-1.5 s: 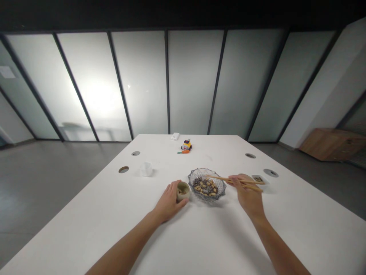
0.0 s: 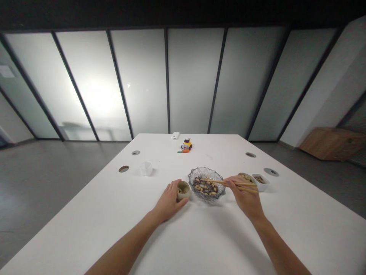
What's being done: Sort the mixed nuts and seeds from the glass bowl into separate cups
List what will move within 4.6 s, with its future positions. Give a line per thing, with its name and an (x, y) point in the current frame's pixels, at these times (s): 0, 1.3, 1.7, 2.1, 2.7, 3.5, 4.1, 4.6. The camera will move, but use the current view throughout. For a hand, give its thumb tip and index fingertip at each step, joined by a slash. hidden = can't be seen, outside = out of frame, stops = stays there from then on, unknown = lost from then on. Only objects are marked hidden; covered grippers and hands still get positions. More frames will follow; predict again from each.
pair of wooden chopsticks: (229, 183) (234, 180) (224, 185) (237, 178) (236, 179) (227, 184) (227, 184) (238, 178)
right hand: (227, 179)/(223, 184) (231, 175)/(227, 180) (220, 182)/(218, 186) (235, 173)/(234, 176) (238, 172)/(234, 176) (223, 180)/(221, 183) (222, 180)/(220, 184) (237, 173)/(232, 176)

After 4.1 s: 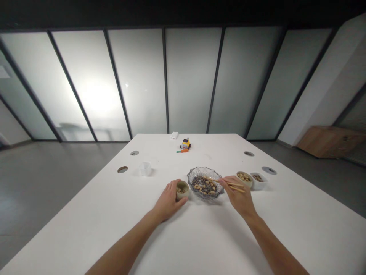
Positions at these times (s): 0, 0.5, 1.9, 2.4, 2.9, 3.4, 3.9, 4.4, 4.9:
pair of wooden chopsticks: (225, 183) (235, 177) (230, 181) (234, 179) (222, 184) (232, 181) (229, 183) stops
right hand: (220, 180)/(218, 183) (234, 172)/(229, 176) (227, 177)/(225, 182) (234, 172)/(230, 177) (226, 178)/(221, 181) (227, 176)/(225, 182) (224, 178)/(223, 183) stops

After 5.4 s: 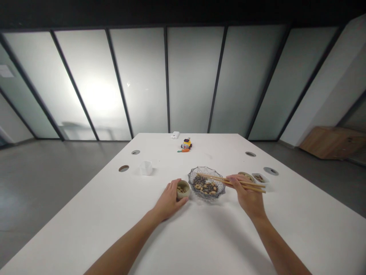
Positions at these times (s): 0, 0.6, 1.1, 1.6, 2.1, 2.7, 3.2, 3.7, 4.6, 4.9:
pair of wooden chopsticks: (230, 182) (232, 184) (229, 185) (230, 185) (228, 185) (226, 185) (226, 185) (229, 188) (224, 189) (221, 190)
right hand: (231, 176)/(226, 180) (229, 179)/(227, 184) (224, 181)/(222, 186) (225, 181)/(222, 185) (222, 183)/(220, 185) (222, 183)/(219, 186) (226, 181)/(220, 185) (228, 181)/(222, 186) (222, 183)/(219, 189) (217, 186)/(213, 185)

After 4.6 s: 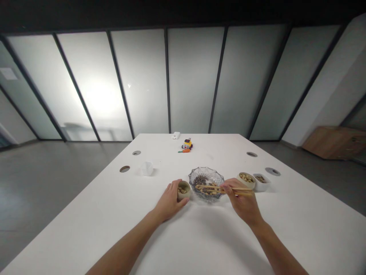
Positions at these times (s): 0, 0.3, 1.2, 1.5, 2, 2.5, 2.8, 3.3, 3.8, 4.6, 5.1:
right hand: (223, 184)/(219, 190) (218, 186)/(214, 185) (217, 189)/(217, 193) (220, 186)/(219, 190) (224, 183)/(219, 188) (216, 185)/(214, 186) (216, 185)/(214, 187) (226, 180)/(222, 183) (223, 182)/(219, 187) (216, 186)/(216, 191) (218, 185)/(217, 190)

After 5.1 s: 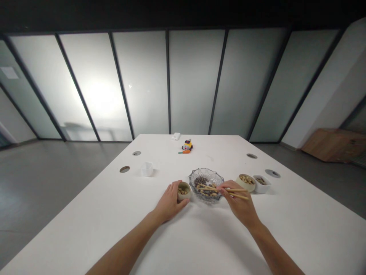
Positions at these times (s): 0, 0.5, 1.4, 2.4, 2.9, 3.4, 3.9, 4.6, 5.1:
pair of wooden chopsticks: (223, 190) (225, 190) (223, 190) (222, 192) (229, 188) (233, 188) (228, 189) (225, 188) (225, 189)
right hand: (218, 186)/(217, 192) (222, 185)/(219, 190) (220, 186)/(218, 191) (222, 187)/(217, 190) (229, 180)/(225, 185) (229, 178)/(227, 183) (224, 182)/(222, 185) (223, 182)/(221, 189) (223, 182)/(221, 189)

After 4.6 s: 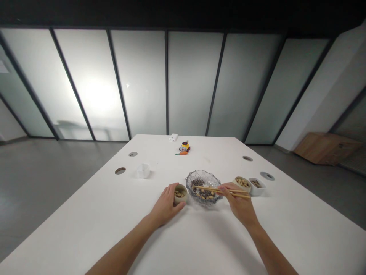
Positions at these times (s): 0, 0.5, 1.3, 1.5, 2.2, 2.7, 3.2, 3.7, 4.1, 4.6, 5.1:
pair of wooden chopsticks: (221, 191) (222, 192) (223, 191) (218, 192) (216, 195) (214, 195) (217, 193) (218, 194) (226, 195) stops
right hand: (220, 185)/(218, 192) (219, 185)/(217, 192) (222, 186)/(219, 190) (216, 190)/(213, 192) (212, 192)/(210, 195) (209, 193)/(209, 197) (215, 189)/(213, 192) (220, 188)/(217, 193) (221, 190)/(221, 195) stops

